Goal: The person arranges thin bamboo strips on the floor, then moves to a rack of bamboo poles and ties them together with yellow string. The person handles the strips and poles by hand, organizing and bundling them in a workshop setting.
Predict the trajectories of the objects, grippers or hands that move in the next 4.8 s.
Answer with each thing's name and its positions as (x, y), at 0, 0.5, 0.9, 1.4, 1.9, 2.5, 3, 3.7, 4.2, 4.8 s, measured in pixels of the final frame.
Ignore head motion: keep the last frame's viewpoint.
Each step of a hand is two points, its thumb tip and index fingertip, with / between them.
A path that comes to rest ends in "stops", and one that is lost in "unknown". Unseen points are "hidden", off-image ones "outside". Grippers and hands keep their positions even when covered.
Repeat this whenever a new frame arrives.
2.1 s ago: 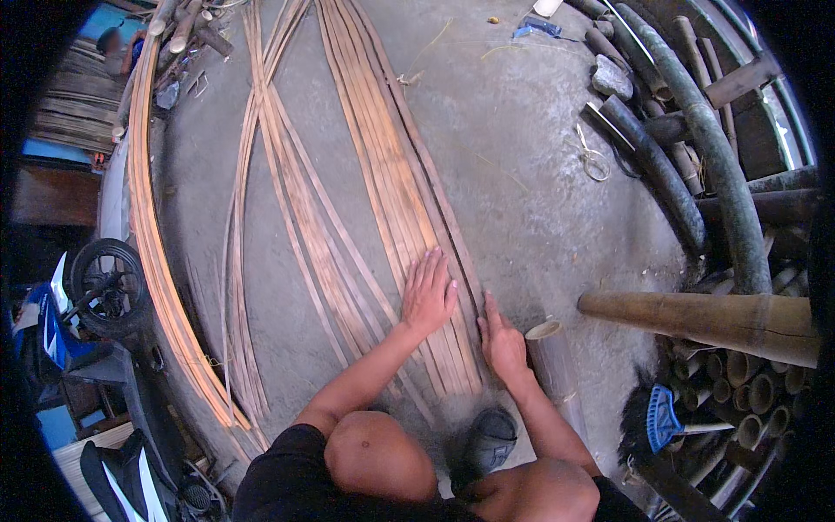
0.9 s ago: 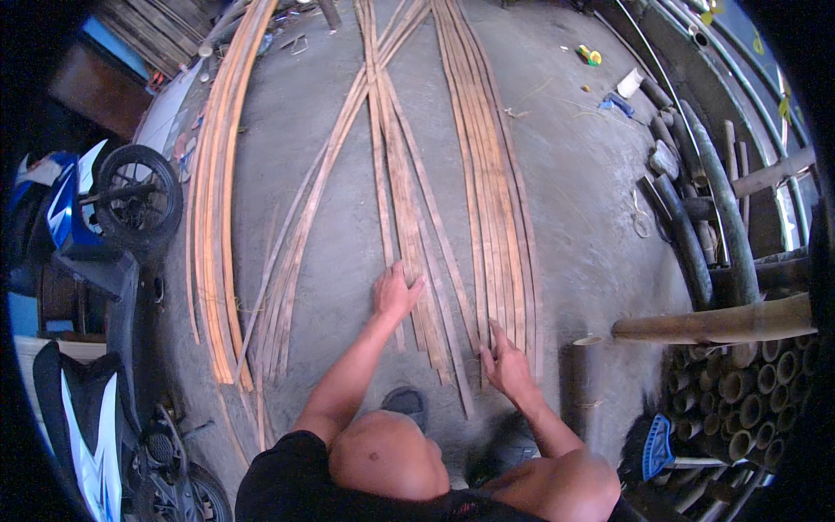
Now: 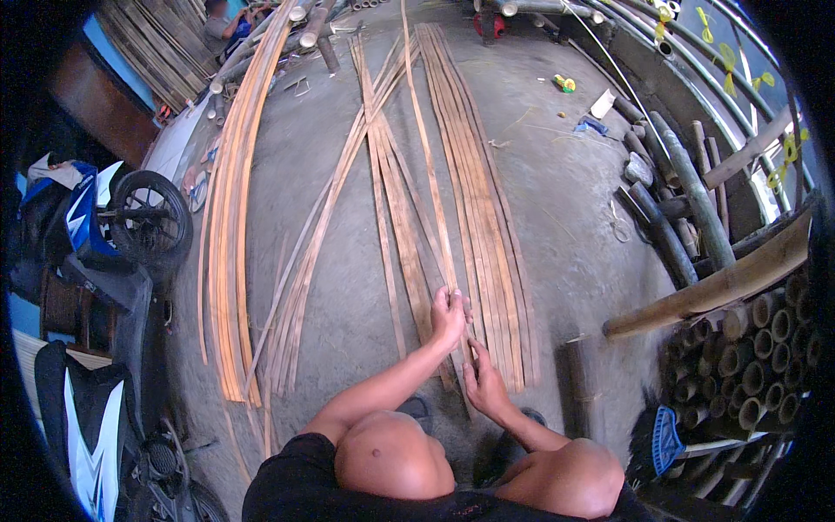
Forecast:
thin bamboo strip: (431, 176) (438, 200) (447, 200) (523, 194) (519, 217) (514, 238) (496, 183) stops
left hand: (457, 291)/(456, 288) (470, 321)/(456, 304) (474, 329)/(461, 320) (494, 313)/(485, 290) (524, 334)/(522, 303) (515, 331)/(513, 306) (502, 316)/(505, 296) (349, 286)/(330, 282) (293, 300)/(284, 291) (302, 300)/(295, 294)
right hand: (464, 367)/(476, 338) (472, 374)/(479, 355) (466, 381)/(471, 367) (531, 341)/(535, 332) (535, 351)/(542, 336) (529, 358)/(537, 334) (532, 356)/(536, 334) (500, 354)/(507, 329) (490, 359)/(495, 334) (488, 365)/(493, 336)

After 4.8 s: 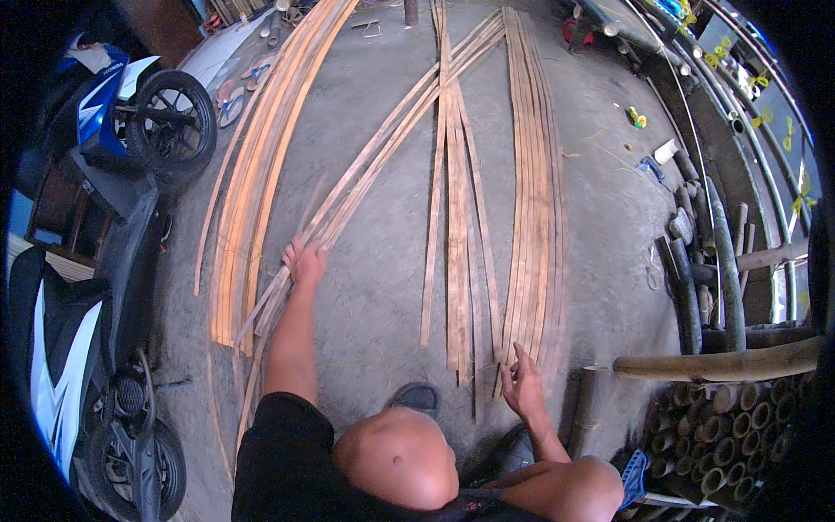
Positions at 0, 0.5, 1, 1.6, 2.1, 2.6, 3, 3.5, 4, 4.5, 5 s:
thin bamboo strip: (361, 163) (360, 170) (358, 164) (316, 128) (218, 16) (596, 170) (615, 238) (609, 235) (607, 233) (604, 235) (602, 252)
left hand: (323, 249)/(316, 240) (315, 246)/(316, 234) (313, 240)/(310, 238) (201, 269)/(201, 292) (110, 332)/(122, 335) (559, 251)/(560, 254) (549, 313)/(550, 285) (542, 330)/(550, 299) (542, 331)/(549, 299) (544, 328)/(551, 295) (546, 315)/(557, 295)
right hand: (506, 371)/(518, 343) (504, 372)/(519, 343) (502, 370)/(515, 342) (501, 369)/(511, 347) (488, 364)/(492, 345) (532, 347)/(543, 325) (558, 365)/(562, 353) (552, 360)/(561, 348) (552, 360)/(557, 349) (552, 366)/(559, 343) (555, 368)/(560, 354)

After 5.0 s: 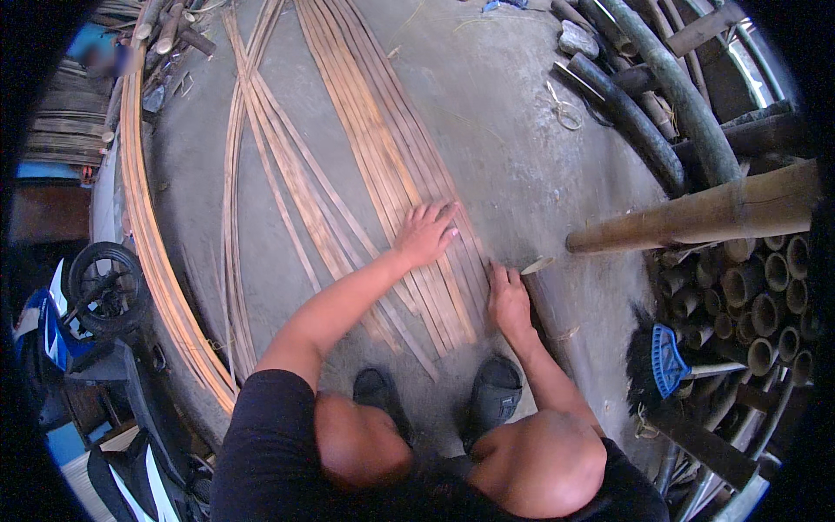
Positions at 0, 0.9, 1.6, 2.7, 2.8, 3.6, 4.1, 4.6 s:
thin bamboo strip: hidden hidden hidden (300, 180) (305, 181) (408, 145) (434, 126) (438, 135)
left hand: (454, 233)/(456, 204) (450, 235)/(460, 208) (444, 229)/(446, 200) (340, 217)/(353, 210) (343, 218)/(358, 211) (434, 241)/(420, 217) (475, 250)/(465, 216) (472, 254)/(460, 219)
right hand: (498, 282)/(496, 264) (496, 282)/(490, 265) (500, 276)/(493, 260) (412, 315)/(407, 298) (413, 315)/(407, 301) (486, 286)/(490, 274) (503, 287)/(506, 273) (489, 272)/(490, 251)

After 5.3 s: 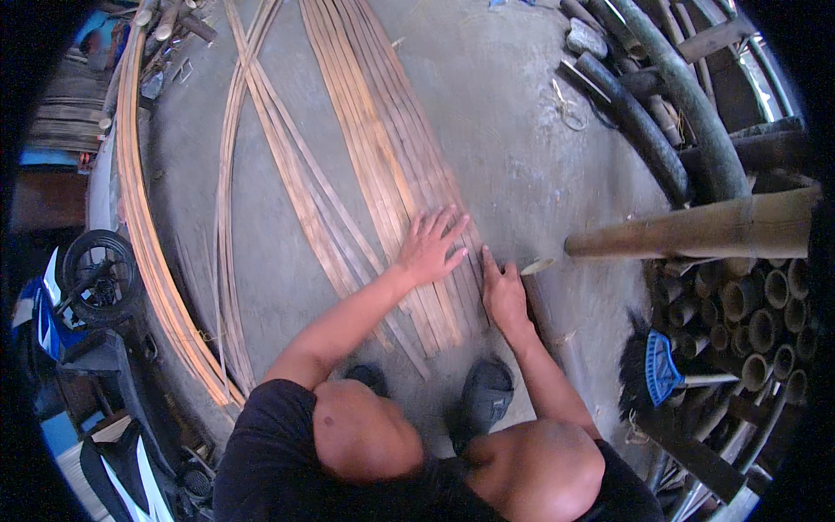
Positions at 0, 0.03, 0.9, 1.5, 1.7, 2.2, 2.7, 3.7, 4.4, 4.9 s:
thin bamboo strip: hidden hidden hidden hidden hidden (231, 214) (229, 211) (231, 244) (230, 260) (228, 271)
thin bamboo strip: hidden hidden hidden (213, 233) (228, 291) stops
left hand: (465, 251)/(467, 215) (465, 250)/(468, 215) (452, 241)/(454, 208) (314, 226)/(303, 229) (264, 247)/(253, 251) (242, 296)/(233, 290) (247, 291)/(242, 286) (244, 304)/(239, 289) (241, 304)/(241, 297) (244, 307)/(244, 304)
right hand: (491, 278)/(490, 251) (492, 280)/(491, 254) (502, 290)/(504, 277) (449, 291)/(449, 267) (447, 299)/(447, 276) (430, 310)/(428, 286) (425, 315)/(423, 288) (418, 317)/(410, 290) stops

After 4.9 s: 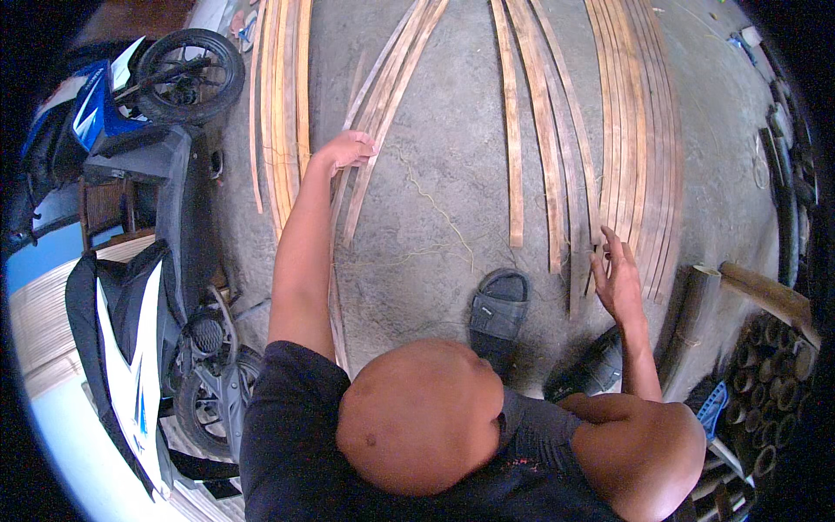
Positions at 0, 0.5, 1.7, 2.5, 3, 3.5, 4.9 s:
thin bamboo strip: (376, 104) (382, 79) (612, 77) (741, 126) (749, 141) (750, 125) (716, 114)
left hand: (378, 151)/(375, 148) (363, 131)/(370, 142) (576, 234)/(575, 233) (625, 186)/(622, 160) (663, 225)/(672, 187) stops
right hand: (597, 258)/(606, 227) (596, 262)/(606, 231) (569, 278)/(563, 277) (683, 264)/(687, 251) (687, 265)/(692, 252) (683, 259)/(687, 247) (673, 229)/(679, 216)

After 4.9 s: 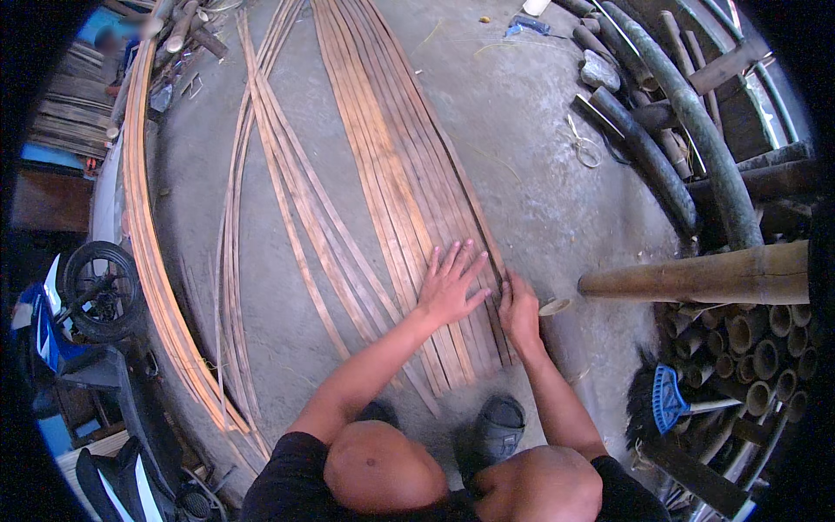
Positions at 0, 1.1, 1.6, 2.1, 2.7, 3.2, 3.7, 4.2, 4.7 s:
thin bamboo strip: (462, 170) (472, 208) (476, 208) (471, 206) (404, 177) stops
thin bamboo strip: (279, 193) (279, 193) (279, 193) (279, 193) (279, 193) (289, 222) (281, 194) (344, 239) (287, 214)
left hand: (488, 291)/(484, 253) (478, 261)/(484, 235) (478, 261)/(491, 243) (479, 263)/(491, 243) (401, 276)/(383, 251) (339, 307)/(324, 302) (334, 296)/(352, 287) (361, 294)/(392, 289) (348, 306)/(355, 306)
right hand: (507, 285)/(510, 268) (522, 329)/(523, 320) (521, 335)/(524, 323) (521, 335)/(522, 323) (520, 332)/(525, 312) (459, 344)/(457, 321) (407, 377)/(407, 355) (405, 378)/(404, 364) (397, 384)/(400, 365)

